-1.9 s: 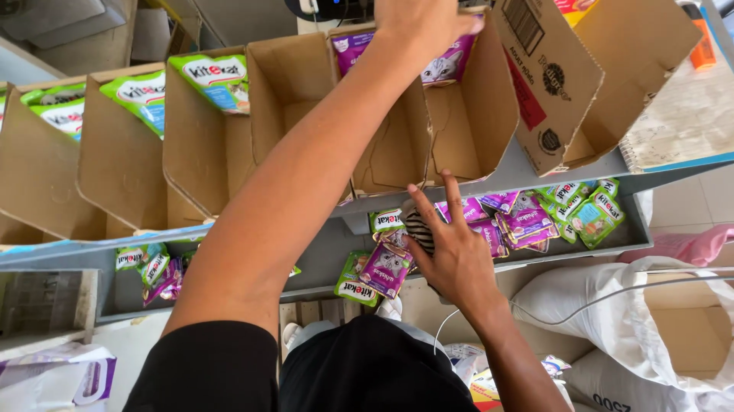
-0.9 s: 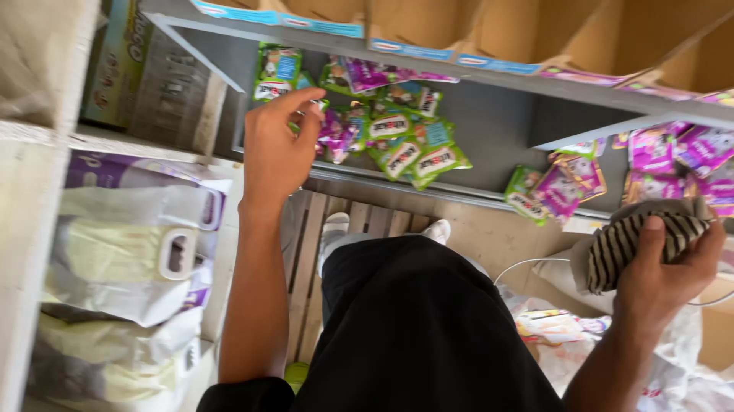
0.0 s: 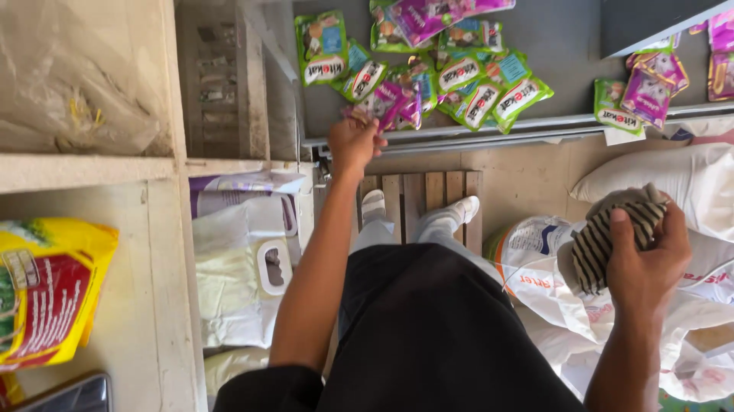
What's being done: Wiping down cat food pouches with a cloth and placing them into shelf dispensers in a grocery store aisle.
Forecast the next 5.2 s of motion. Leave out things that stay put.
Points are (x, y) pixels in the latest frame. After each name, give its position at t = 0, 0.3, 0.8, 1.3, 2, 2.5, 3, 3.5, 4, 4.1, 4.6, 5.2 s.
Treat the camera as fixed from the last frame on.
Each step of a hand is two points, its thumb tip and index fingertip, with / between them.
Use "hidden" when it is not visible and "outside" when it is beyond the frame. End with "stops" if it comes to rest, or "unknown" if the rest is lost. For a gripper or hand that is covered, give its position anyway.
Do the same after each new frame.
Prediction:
striped cloth: (606, 240) (588, 242) (629, 245) (698, 186) (529, 152) (514, 121) (436, 166) (414, 186) (444, 171) (420, 181) (440, 166) (426, 184)
purple Whiskas pouch: (380, 106) (405, 126) (553, 207) (572, 170) (451, 172) (424, 174) (417, 157) (440, 133) (432, 145) (445, 139) (432, 138) (443, 131)
left hand: (376, 123)/(375, 128) (410, 154)/(412, 142) (530, 237)/(543, 221) (589, 154)/(583, 143) (438, 138)/(443, 151) (378, 104)/(441, 112) (347, 117)/(444, 131) (352, 120)/(431, 127) (353, 129)/(460, 123) (356, 132)/(442, 137) (357, 123)/(460, 115) (346, 122)/(450, 118)
right hand: (622, 215)/(649, 188) (603, 220)/(626, 200) (626, 223)/(623, 215) (656, 169)/(657, 158) (482, 140)/(503, 150) (483, 103)/(509, 84) (404, 203)/(432, 123) (387, 226)/(409, 167) (421, 197)/(452, 123) (399, 221)/(419, 148) (422, 194)/(449, 125) (413, 202)/(439, 133)

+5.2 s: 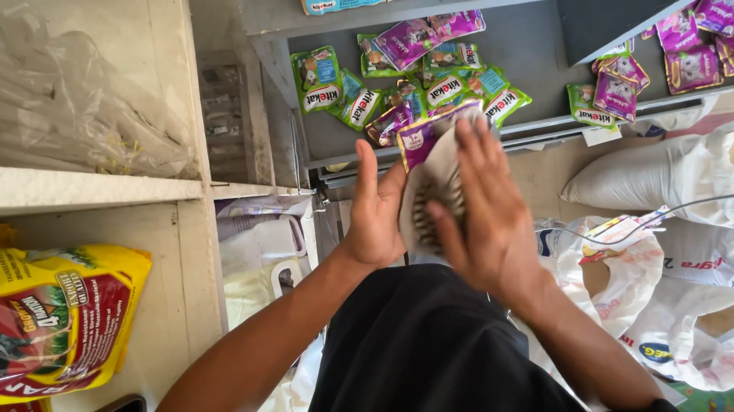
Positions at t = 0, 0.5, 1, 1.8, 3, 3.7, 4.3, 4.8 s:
striped cloth: (436, 195) (438, 196) (435, 222) (424, 185) (419, 193) (408, 193) (415, 186) (412, 181)
purple Whiskas pouch: (442, 149) (445, 154) (448, 159) (434, 149) (421, 139) (431, 147) stops
left hand: (358, 149)/(448, 137) (370, 158)/(454, 159) (368, 161)/(451, 155) (358, 140)/(447, 140) (346, 136)/(436, 133) (358, 142)/(427, 140) (359, 138)/(427, 146) (364, 146)/(425, 140)
right hand: (426, 212)/(442, 149) (422, 223)/(437, 160) (424, 235)/(442, 171) (414, 210)/(424, 148) (416, 216)/(428, 153) (398, 226)/(393, 159) (405, 216)/(403, 151) (398, 220)/(400, 157)

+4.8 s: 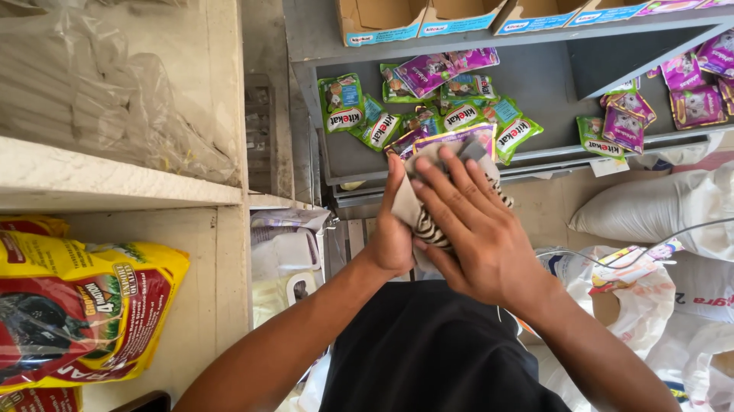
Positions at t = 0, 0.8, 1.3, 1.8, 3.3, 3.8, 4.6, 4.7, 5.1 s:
striped cloth: (438, 197) (443, 232) (450, 216) (430, 213) (438, 225) (448, 209) (433, 206) (425, 217) (460, 249)
purple Whiskas pouch: (454, 164) (442, 159) (442, 164) (439, 150) (425, 148) (426, 148) (427, 141) (424, 146) (389, 143)
left hand: (393, 163)/(449, 161) (382, 156)/(458, 155) (379, 160)/(461, 157) (361, 151)/(445, 156) (398, 153)/(447, 145) (401, 152)/(453, 140) (372, 144)/(445, 130) (367, 142)/(442, 126) (378, 136)/(406, 97)
right hand: (422, 233)/(428, 174) (440, 258)/(448, 197) (443, 233)/(456, 177) (423, 237)/(419, 184) (432, 245)/(438, 184) (451, 216)/(460, 161) (426, 238)/(428, 183) (418, 255)/(412, 198) (471, 252)/(461, 208)

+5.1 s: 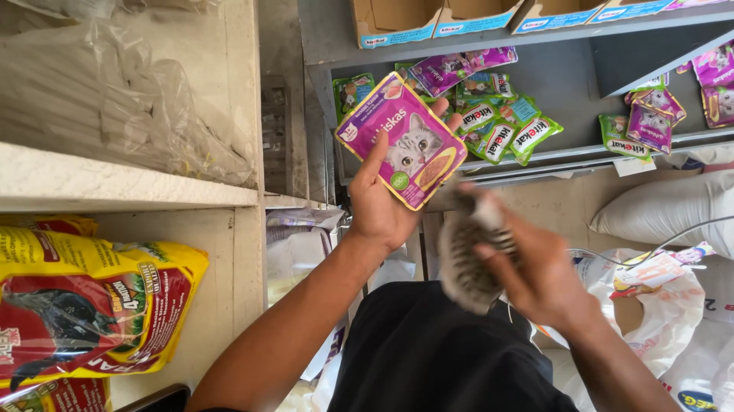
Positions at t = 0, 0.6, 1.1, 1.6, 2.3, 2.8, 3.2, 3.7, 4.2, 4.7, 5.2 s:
striped cloth: (473, 250) (449, 217) (438, 209) (483, 179) (442, 199) (467, 168) (459, 180) (455, 172) (453, 196) (459, 185) (449, 199)
purple Whiskas pouch: (401, 141) (412, 136) (409, 130) (407, 142) (409, 124) (409, 135) (413, 132) (411, 125) (416, 130) (418, 135) (413, 130)
left hand: (390, 135)/(419, 95) (393, 133)/(445, 102) (387, 130)/(436, 99) (388, 131)/(434, 104) (380, 135)/(416, 115) (367, 127)/(422, 103) (369, 131)/(419, 108) (377, 131)/(421, 111) (385, 135)/(430, 117) (388, 138)/(431, 115) (383, 132)/(431, 114)
right hand: (484, 252)/(474, 207) (448, 252)/(435, 195) (438, 243)/(428, 191) (483, 190)/(489, 143) (452, 229)/(427, 183) (468, 211)/(450, 156) (459, 221)/(443, 168) (461, 222)/(443, 171) (459, 228)/(447, 175) (462, 223)/(457, 162) (458, 239)/(438, 186)

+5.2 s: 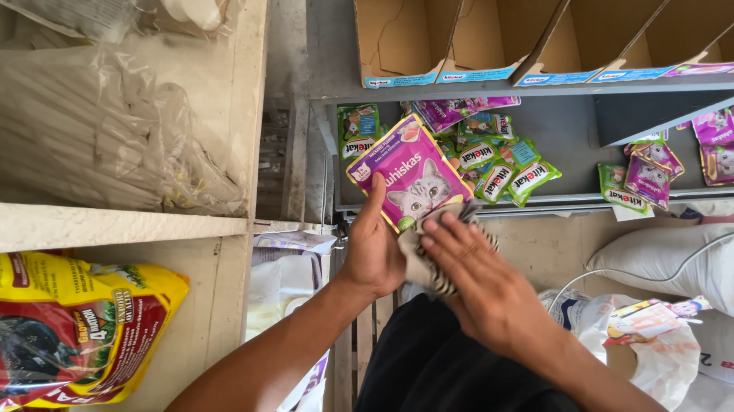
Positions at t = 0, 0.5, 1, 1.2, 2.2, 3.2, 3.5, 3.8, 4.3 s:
striped cloth: (440, 248) (448, 242) (459, 235) (469, 227) (439, 224) (447, 233) (444, 234) (450, 245) (440, 241)
purple Whiskas pouch: (409, 177) (408, 178) (412, 183) (434, 196) (437, 194) (404, 176) (401, 178) (409, 181) (456, 200)
left hand: (379, 177)/(429, 163) (375, 180)/(421, 164) (382, 178)/(422, 164) (404, 188)/(442, 182) (364, 181)/(443, 185) (366, 174)/(409, 164) (362, 175)/(413, 161) (369, 178)/(415, 163) (373, 191)/(442, 170)
right hand: (447, 289)/(430, 235) (454, 278)/(439, 224) (469, 272)/(457, 212) (478, 262)/(469, 200) (444, 273)/(427, 221) (437, 277)/(431, 222) (434, 280)/(428, 225) (441, 286)/(434, 232) (429, 285)/(420, 234)

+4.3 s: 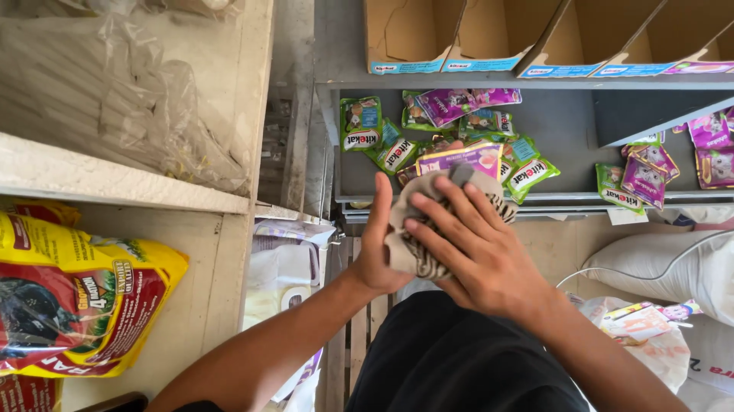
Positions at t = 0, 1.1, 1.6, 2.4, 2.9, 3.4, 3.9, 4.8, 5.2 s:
striped cloth: (442, 223) (440, 218) (454, 242) (442, 220) (500, 221) (579, 190) (437, 201) (442, 224) (442, 213)
purple Whiskas pouch: (459, 183) (451, 182) (423, 175) (448, 191) (469, 184) (432, 189) (433, 185) (451, 189) (442, 192)
left hand: (376, 172)/(445, 153) (377, 178)/(450, 172) (346, 161)/(424, 149) (378, 175)/(450, 187) (436, 182)/(420, 139) (390, 163)/(448, 152) (361, 173)/(449, 163) (378, 185)/(455, 190) (379, 181)/(452, 176)
right hand: (428, 268)/(421, 215) (426, 249)/(436, 190) (447, 263)/(453, 206) (425, 243)/(435, 182) (476, 217)/(482, 200) (621, 211)/(607, 168) (428, 233)/(435, 177) (424, 259)/(426, 195) (435, 246)/(437, 190)

